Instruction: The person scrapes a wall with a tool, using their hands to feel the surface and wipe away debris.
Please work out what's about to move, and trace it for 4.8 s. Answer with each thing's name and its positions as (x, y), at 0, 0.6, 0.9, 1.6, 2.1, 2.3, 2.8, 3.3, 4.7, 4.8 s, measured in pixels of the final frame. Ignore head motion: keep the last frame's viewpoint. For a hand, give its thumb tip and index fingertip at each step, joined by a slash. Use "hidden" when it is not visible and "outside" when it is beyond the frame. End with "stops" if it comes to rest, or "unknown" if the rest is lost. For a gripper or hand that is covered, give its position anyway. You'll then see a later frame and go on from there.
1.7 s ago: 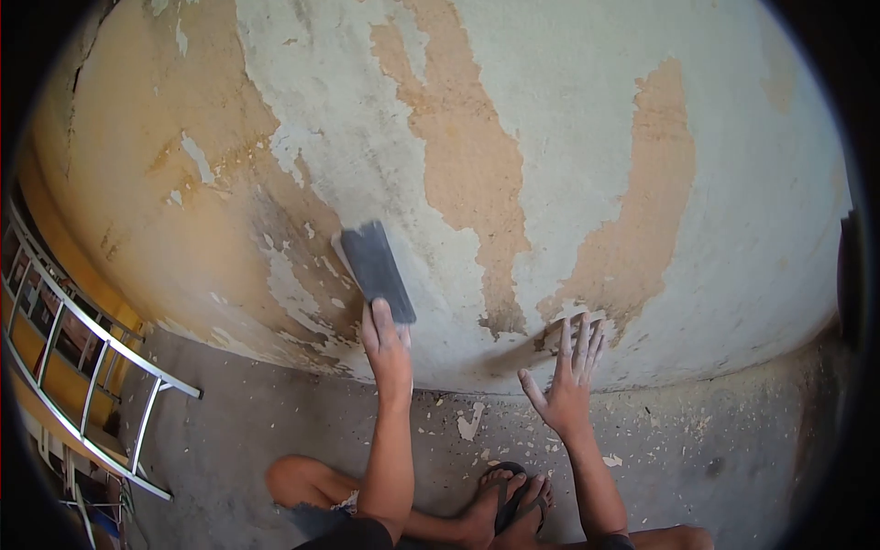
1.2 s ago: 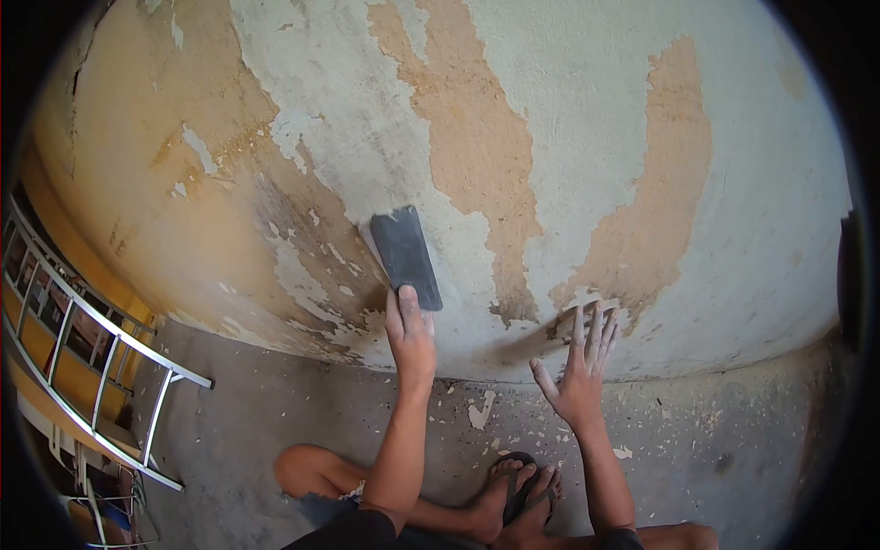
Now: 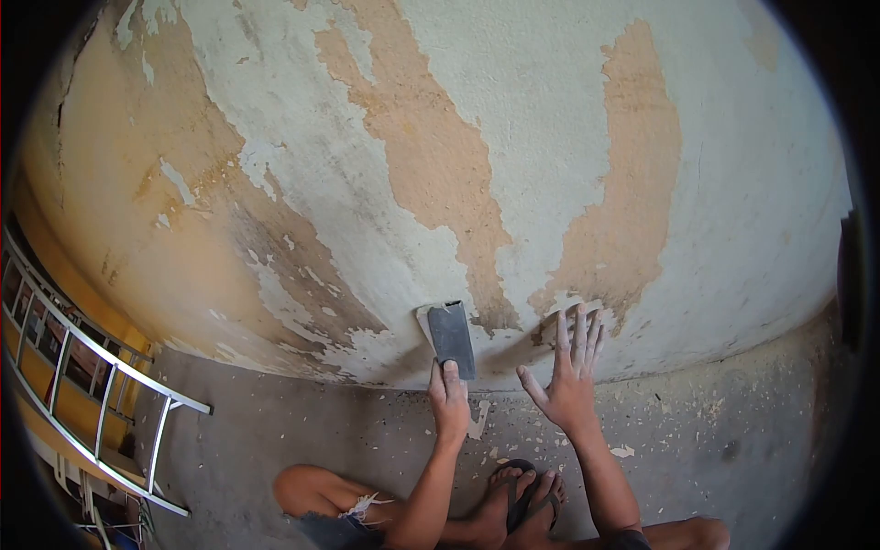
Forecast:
folded dark gray sandpaper: (450, 340) (435, 313) (438, 307) (422, 248) (435, 297) (440, 310) (422, 329) (418, 324) (456, 353) (443, 322)
left hand: (446, 358)/(459, 361) (431, 339)/(445, 340) (429, 334)/(442, 336) (415, 280)/(428, 277) (431, 323)/(442, 323) (439, 334)/(449, 332) (420, 344)/(431, 341) (418, 349)/(432, 349) (456, 366)/(465, 367) (436, 346)/(449, 346)

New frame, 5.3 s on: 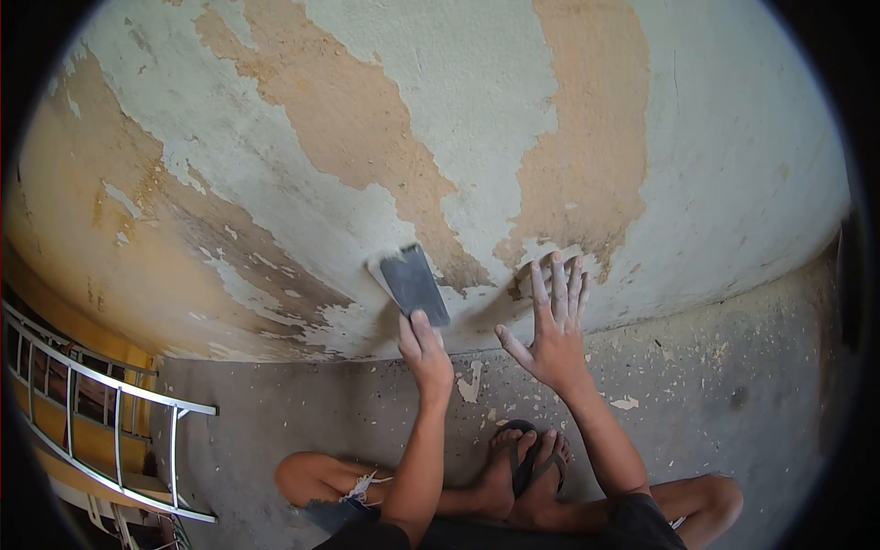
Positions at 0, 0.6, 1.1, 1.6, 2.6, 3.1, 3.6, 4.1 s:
folded dark gray sandpaper: (413, 286) (408, 281) (407, 270) (399, 265) (415, 258) (429, 250) (428, 234) (458, 243)
left hand: (410, 313)/(421, 311) (411, 310)/(425, 308) (412, 299)/(418, 291) (408, 297)/(411, 287) (422, 293)/(426, 286) (433, 283)/(435, 276) (433, 278)/(445, 275) (464, 273)/(461, 262)

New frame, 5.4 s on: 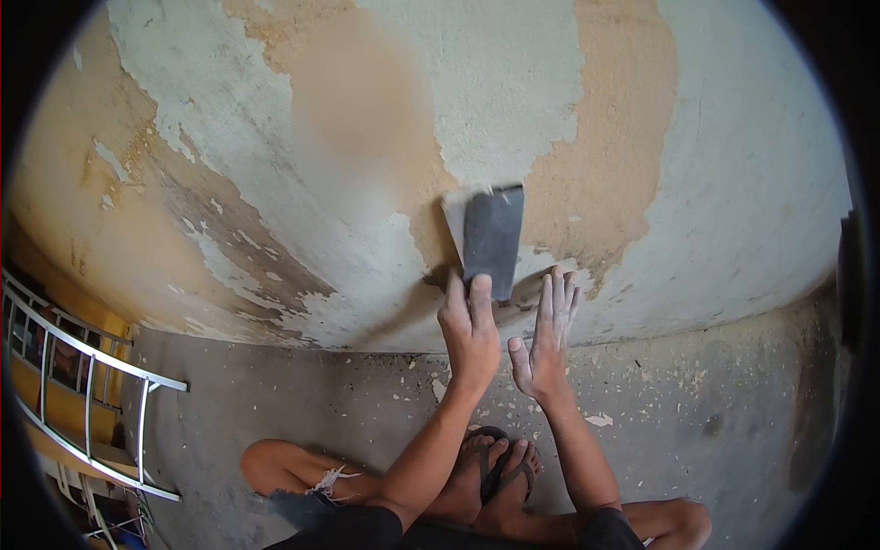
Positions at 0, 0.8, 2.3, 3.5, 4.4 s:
folded dark gray sandpaper: (490, 242) (477, 282) (441, 287) (373, 277) (370, 305)
left hand: (479, 274)/(480, 280) (475, 305)/(475, 299) (440, 316)/(443, 311) (371, 305)/(383, 300) (367, 324)/(384, 334)

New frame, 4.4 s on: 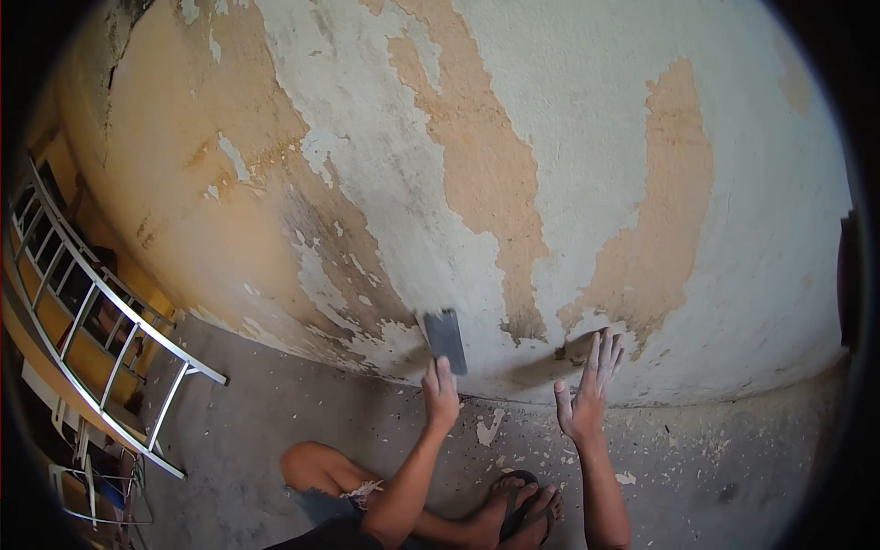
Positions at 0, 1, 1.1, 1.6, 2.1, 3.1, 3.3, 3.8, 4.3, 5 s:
folded dark gray sandpaper: (444, 341) (431, 377) (416, 359) (388, 334) (386, 338) (428, 373) (413, 351) (411, 350) (424, 362) (417, 356)
left hand: (440, 357)/(451, 368) (426, 383)/(435, 381) (414, 375)/(427, 377) (388, 351)/(403, 353) (384, 357)/(399, 364) (420, 380)/(432, 384) (414, 368)/(424, 365) (408, 367)/(416, 364) (419, 375)/(427, 373) (418, 371)/(430, 370)

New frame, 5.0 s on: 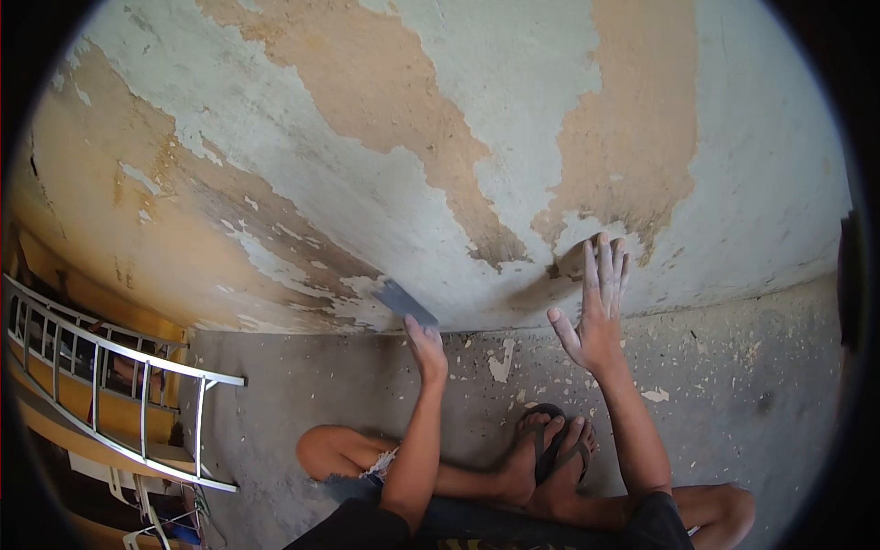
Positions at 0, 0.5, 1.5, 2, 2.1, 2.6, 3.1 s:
folded dark gray sandpaper: (404, 304) (406, 298) (467, 327) (483, 349) (471, 346) (432, 337) (465, 331)
left hand: (408, 321)/(422, 315) (409, 317)/(424, 319) (462, 335)/(468, 327) (486, 363)/(472, 352) (492, 381)/(479, 367) (419, 351)/(409, 338) (443, 338)/(432, 329)

